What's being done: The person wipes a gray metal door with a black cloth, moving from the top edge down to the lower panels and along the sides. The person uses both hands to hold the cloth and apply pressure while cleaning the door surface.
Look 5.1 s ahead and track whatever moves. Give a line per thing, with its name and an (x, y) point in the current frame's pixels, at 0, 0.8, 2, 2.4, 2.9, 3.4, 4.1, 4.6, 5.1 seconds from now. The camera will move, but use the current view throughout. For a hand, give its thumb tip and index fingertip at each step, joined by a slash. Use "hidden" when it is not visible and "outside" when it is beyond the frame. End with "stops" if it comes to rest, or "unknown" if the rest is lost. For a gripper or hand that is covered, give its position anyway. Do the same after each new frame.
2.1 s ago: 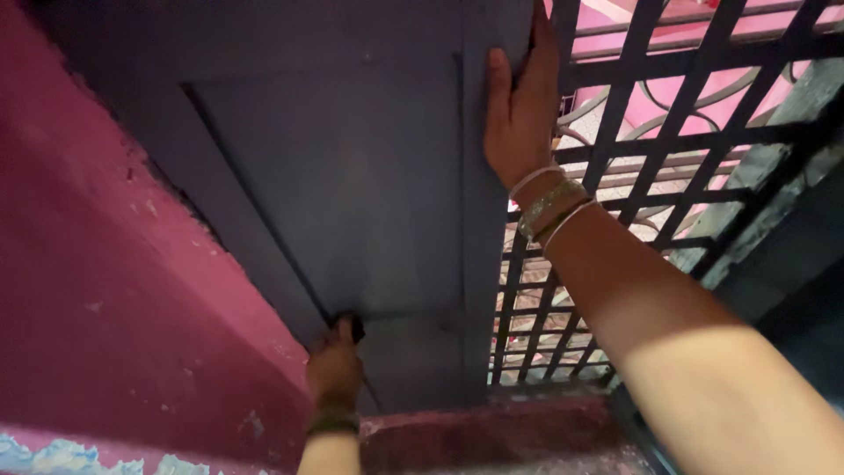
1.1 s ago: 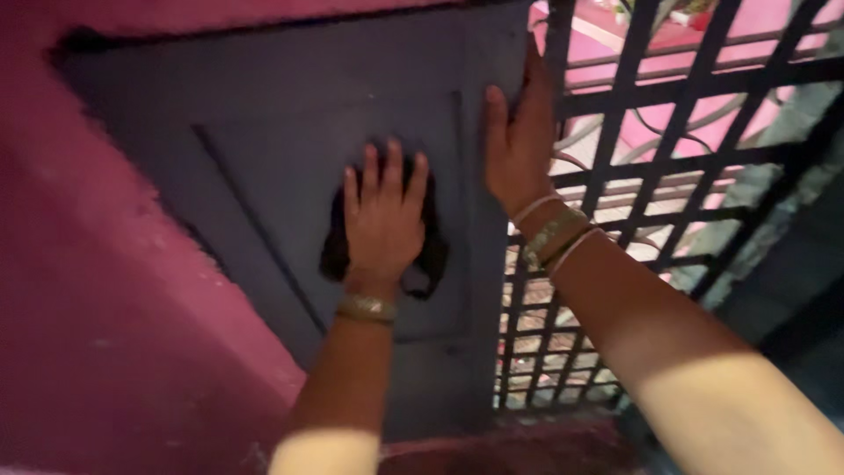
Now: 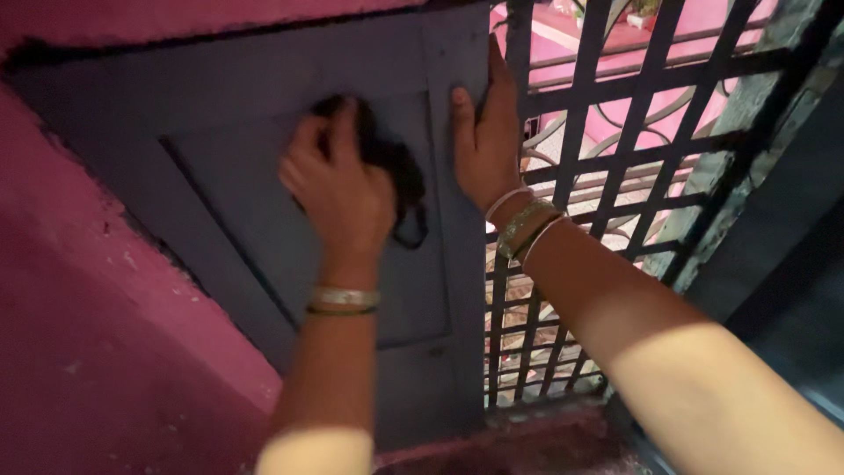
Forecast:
black cloth: (376, 165) (413, 338) (405, 217) (415, 212) (405, 318) (421, 185) (282, 176) (358, 300) (332, 227)
left hand: (354, 156)/(354, 103) (430, 352)/(436, 342) (407, 232)/(418, 216) (436, 246)/(434, 226) (426, 342)/(431, 337) (419, 214)/(438, 184) (297, 193)/(282, 172) (361, 319)/(360, 304) (341, 251)/(348, 230)
right hand: (459, 92)/(495, 38) (468, 98)/(502, 45) (460, 109)/(509, 36) (463, 112)/(507, 38) (456, 119)/(503, 39) (460, 101)/outside (491, 107)/(534, 31) (529, 63)/(566, 23) (524, 68)/(560, 25)

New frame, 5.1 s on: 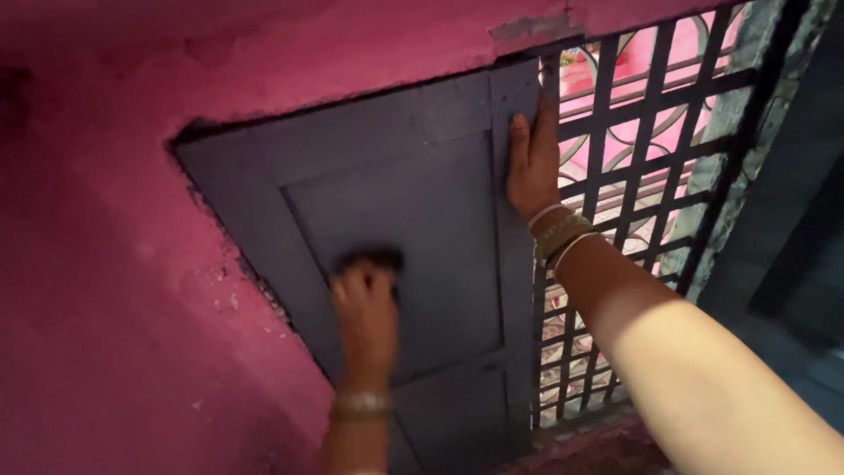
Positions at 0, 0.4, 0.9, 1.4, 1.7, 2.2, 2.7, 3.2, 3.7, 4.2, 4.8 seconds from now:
black cloth: (371, 268) (395, 256) (444, 336) (455, 185) (474, 293) (474, 277) (485, 116) (239, 190) (301, 279) (298, 275) (274, 284)
left hand: (381, 289)/(386, 268) (417, 265)/(426, 248) (454, 364)/(458, 354) (472, 199)/(483, 182) (485, 324)/(496, 312) (481, 309)/(488, 303) (482, 138)/(534, 96) (275, 202)/(256, 151) (327, 290)/(320, 249) (320, 296)/(305, 245) (301, 291)/(270, 247)
right hand: (519, 117)/(539, 83) (514, 120)/(536, 89) (515, 126)/(528, 91) (518, 133)/(537, 98) (519, 137)/(539, 104) (520, 139)/(536, 105) (532, 126)/(543, 90) (528, 128)/(545, 92) (530, 129)/(545, 96) (519, 133)/(532, 97) (522, 132)/(541, 97)

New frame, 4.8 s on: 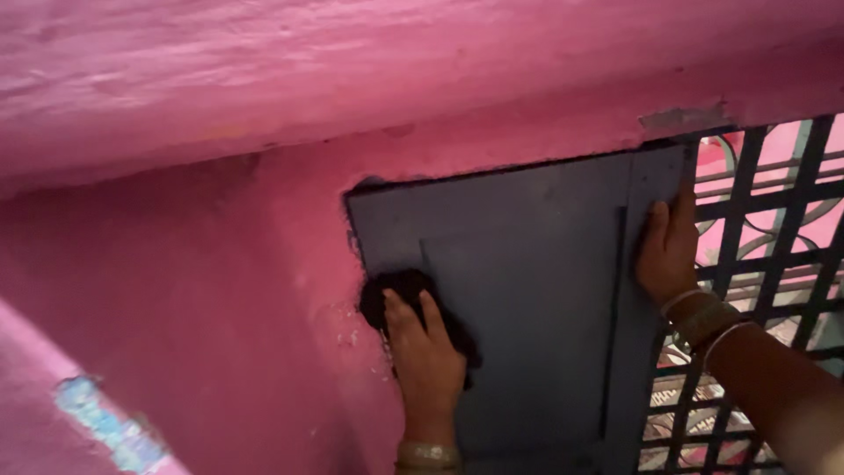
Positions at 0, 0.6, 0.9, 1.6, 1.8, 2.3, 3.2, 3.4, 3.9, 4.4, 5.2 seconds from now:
black cloth: (414, 317) (383, 281) (394, 303) (408, 314) (418, 360) (359, 196) (366, 199) (363, 208) (431, 372) (407, 216) (418, 301)
left hand: (433, 327)/(418, 283) (408, 294)/(385, 249) (417, 309)/(401, 263) (426, 323)/(411, 288) (441, 379)/(435, 340) (391, 199)/(367, 129) (396, 210)/(365, 145) (396, 230)/(367, 165) (449, 385)/(449, 344) (442, 223)/(421, 178) (431, 324)/(427, 275)
right hand: (659, 206)/(680, 176) (649, 211)/(664, 183) (647, 200)/(667, 177) (642, 198)/(651, 193) (644, 197)/(655, 189) (638, 202)/(648, 193) (631, 201)/(642, 198) (631, 208)/(641, 199) (676, 199)/(690, 174) (686, 192)/(703, 160) (656, 206)/(676, 173)

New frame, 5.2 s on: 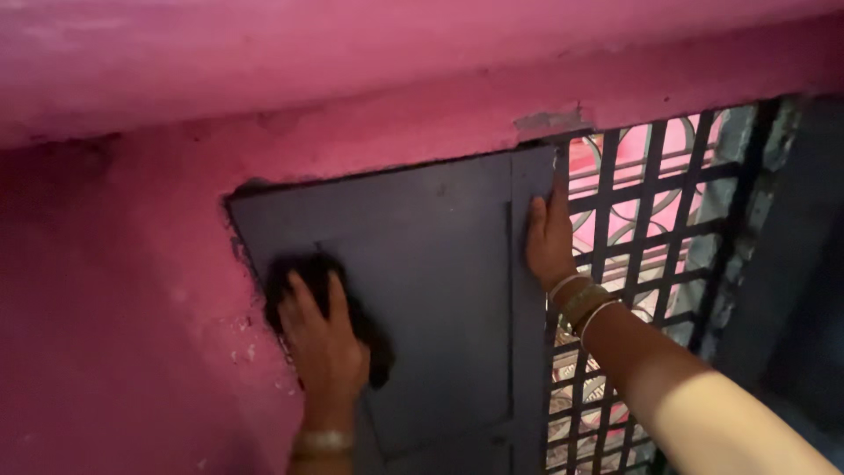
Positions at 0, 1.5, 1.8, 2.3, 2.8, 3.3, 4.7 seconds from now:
black cloth: (320, 307) (483, 318) (488, 347) (505, 405) (474, 268) (486, 405) (365, 296)
left hand: (337, 331)/(329, 279) (506, 335)/(513, 310) (508, 369)/(514, 347) (504, 431)/(525, 405) (487, 287)/(494, 245) (500, 436)/(501, 408) (383, 299)/(378, 257)
right hand: (538, 201)/(552, 172) (499, 217)/(523, 168) (486, 236)/(525, 176) (486, 259)/(529, 177) (505, 231)/(532, 183) (502, 234)/(535, 181) (506, 235)/(527, 182)

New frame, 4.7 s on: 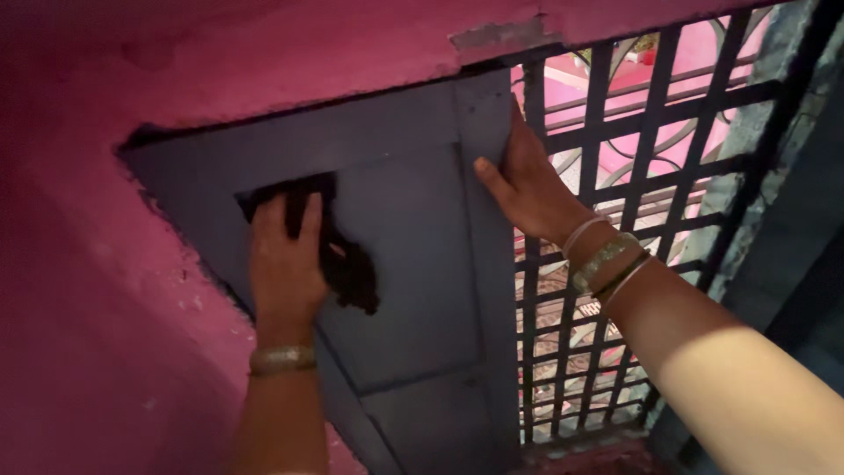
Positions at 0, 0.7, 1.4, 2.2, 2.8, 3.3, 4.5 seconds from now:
black cloth: (309, 235) (381, 343) (333, 274) (487, 171) (504, 339) (488, 172) (496, 330)
left hand: (333, 237)/(319, 190) (388, 337)/(360, 322) (358, 277)/(325, 243) (525, 192)/(536, 161) (535, 352)/(535, 348) (501, 189)/(501, 142) (510, 340)/(503, 298)
right hand: (476, 164)/(509, 94) (470, 167)/(507, 99) (464, 189)/(518, 113) (592, 108)/(519, 103) (545, 128)/(516, 119) (558, 138)/(514, 125) (536, 162)/(523, 128)

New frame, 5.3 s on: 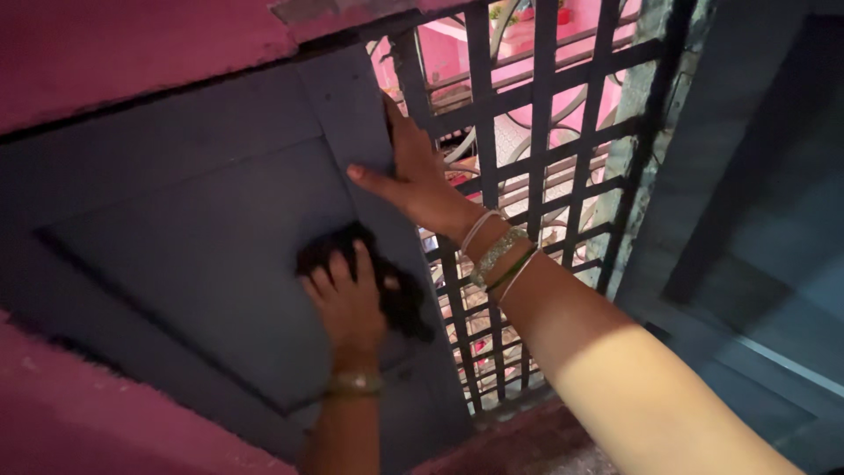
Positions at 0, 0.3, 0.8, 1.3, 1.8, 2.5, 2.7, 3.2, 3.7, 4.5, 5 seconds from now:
black cloth: (360, 274) (401, 350) (359, 271) (39, 255) (67, 291) (126, 333) (137, 361) (224, 434) (231, 425) (168, 401) (169, 389)
left hand: (381, 275)/(356, 241) (418, 367)/(405, 326) (375, 274)/(356, 230) (113, 239)/outside (118, 283)/(41, 235) (168, 328)/(123, 296) (176, 357)/(134, 322) (251, 424)/(215, 405) (258, 412)/(213, 395) (168, 379)/(89, 355) (174, 369)/(123, 363)
right hand: (352, 175)/(385, 93) (353, 177)/(385, 88) (348, 186)/(382, 94) (345, 197)/(363, 110) (344, 188)/(359, 141) (377, 312)/(410, 253) (387, 332)/(423, 269) (402, 334)/(436, 287) (407, 352)/(429, 306) (426, 379)/(426, 344) (432, 403)/(439, 358)

